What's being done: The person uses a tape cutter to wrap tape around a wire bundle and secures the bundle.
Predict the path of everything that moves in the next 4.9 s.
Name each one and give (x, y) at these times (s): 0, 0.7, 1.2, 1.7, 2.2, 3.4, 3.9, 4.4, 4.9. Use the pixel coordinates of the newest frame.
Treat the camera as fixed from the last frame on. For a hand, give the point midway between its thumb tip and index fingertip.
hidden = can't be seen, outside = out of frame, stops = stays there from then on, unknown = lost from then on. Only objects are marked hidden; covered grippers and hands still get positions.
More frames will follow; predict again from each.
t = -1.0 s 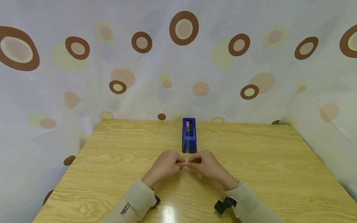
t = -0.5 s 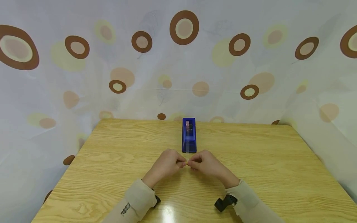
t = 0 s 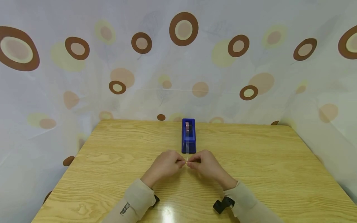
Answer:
bundle of gold wire ties: (186, 162) (186, 162) (187, 161) (187, 160) (187, 160) (187, 157) stops
left hand: (189, 162) (189, 162) (190, 160) (189, 159) (188, 160) (190, 156) (189, 157) (190, 155) (190, 154)
right hand: (191, 162) (191, 162) (193, 161) (192, 159) (192, 159) (193, 157) stops

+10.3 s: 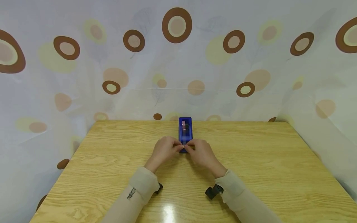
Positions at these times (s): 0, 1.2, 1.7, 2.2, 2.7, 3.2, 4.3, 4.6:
left hand: (187, 146) (186, 142) (187, 138) stops
right hand: (188, 146) (189, 146) (189, 146) (189, 146) (189, 146) (189, 147) (191, 148) (189, 153)

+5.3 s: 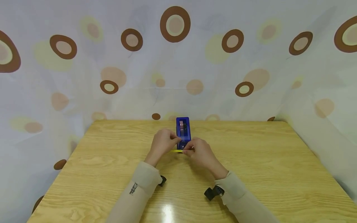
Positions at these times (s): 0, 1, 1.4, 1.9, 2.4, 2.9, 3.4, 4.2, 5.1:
left hand: (184, 140) (185, 143) (187, 144) (185, 149) (186, 149) (190, 154) (191, 155) (190, 153) (189, 149)
right hand: (187, 151) (191, 147) (192, 147) (192, 148) (192, 150) (193, 155) (191, 155) (190, 153) (189, 150)

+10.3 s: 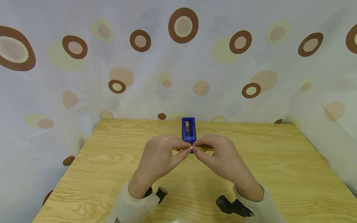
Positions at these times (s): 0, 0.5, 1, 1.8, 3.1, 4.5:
left hand: (195, 147) (194, 147) (194, 147) (192, 148) (184, 144) (183, 152)
right hand: (195, 147) (195, 147) (195, 148) (198, 148) (206, 145) (200, 152)

